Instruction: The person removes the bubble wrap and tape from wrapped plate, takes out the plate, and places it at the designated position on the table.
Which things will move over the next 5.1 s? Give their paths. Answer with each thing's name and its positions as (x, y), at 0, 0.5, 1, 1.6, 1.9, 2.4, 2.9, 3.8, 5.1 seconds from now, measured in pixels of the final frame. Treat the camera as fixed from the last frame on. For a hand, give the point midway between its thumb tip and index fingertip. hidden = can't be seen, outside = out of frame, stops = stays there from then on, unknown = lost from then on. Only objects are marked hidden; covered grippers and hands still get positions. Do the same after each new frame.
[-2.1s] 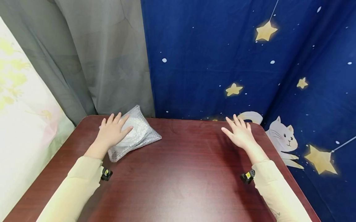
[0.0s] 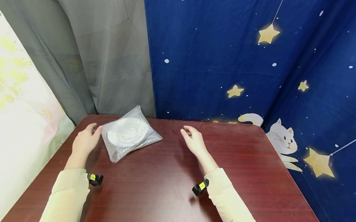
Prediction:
left hand: (94, 125) (92, 127) (92, 128) (94, 129) (96, 132) (96, 133) (98, 134) (104, 135) (106, 138)
right hand: (179, 128) (170, 129) (161, 128) (155, 128) (152, 128) (148, 132) (144, 134) (142, 135) (145, 136)

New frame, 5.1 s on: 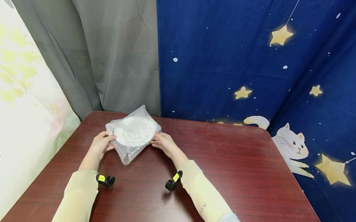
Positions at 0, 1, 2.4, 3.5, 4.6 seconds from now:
white plate with blue rim and cartoon drawing: (136, 131) (140, 133) (160, 138) (182, 147) (193, 149)
clear bubble wrap sheet: (135, 134) (140, 136) (160, 141) (181, 150) (193, 153)
left hand: (111, 135) (115, 138) (134, 141) (156, 151) (170, 154)
right hand: (150, 135) (157, 136) (177, 143) (197, 152) (209, 156)

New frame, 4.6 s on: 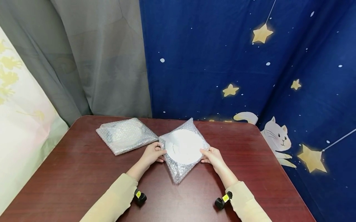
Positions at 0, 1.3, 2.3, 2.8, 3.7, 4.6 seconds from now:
right hand: (199, 152) (200, 146) (197, 146) (192, 153) (190, 158) (190, 158)

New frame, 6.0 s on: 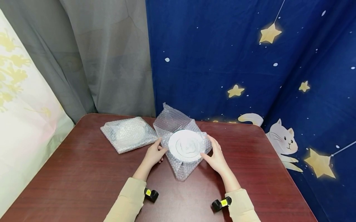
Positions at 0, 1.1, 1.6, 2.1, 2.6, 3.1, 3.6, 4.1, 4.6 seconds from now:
left hand: (161, 143) (168, 149) (170, 153) (165, 153) (159, 151) (154, 145) (144, 138) (138, 136) (138, 140)
right hand: (202, 144) (213, 142) (213, 150) (211, 158) (211, 156) (213, 152) (216, 150) stops

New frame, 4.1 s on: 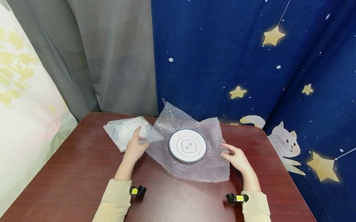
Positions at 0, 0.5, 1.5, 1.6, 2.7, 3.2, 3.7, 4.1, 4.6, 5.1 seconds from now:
left hand: (140, 135) (140, 139) (140, 148) (141, 148) (149, 148) (152, 152) (156, 156) stops
right hand: (219, 149) (219, 151) (218, 154) (218, 155) (216, 156) (214, 157) (209, 154) (205, 152) (200, 151) (198, 153)

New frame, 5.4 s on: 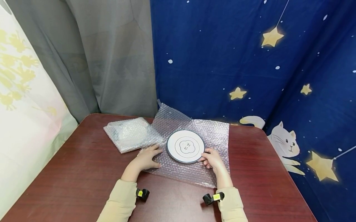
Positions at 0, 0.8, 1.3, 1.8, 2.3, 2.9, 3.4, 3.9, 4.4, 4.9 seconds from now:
white plate with blue rim and cartoon drawing: (186, 147) (186, 147) (187, 146) (189, 143) (194, 140) (202, 136) (209, 135) (218, 134) (226, 135) (233, 136)
right hand: (198, 153) (198, 153) (199, 154) (201, 152) (206, 149) (214, 148) (220, 147) (229, 147) (235, 148) (241, 149)

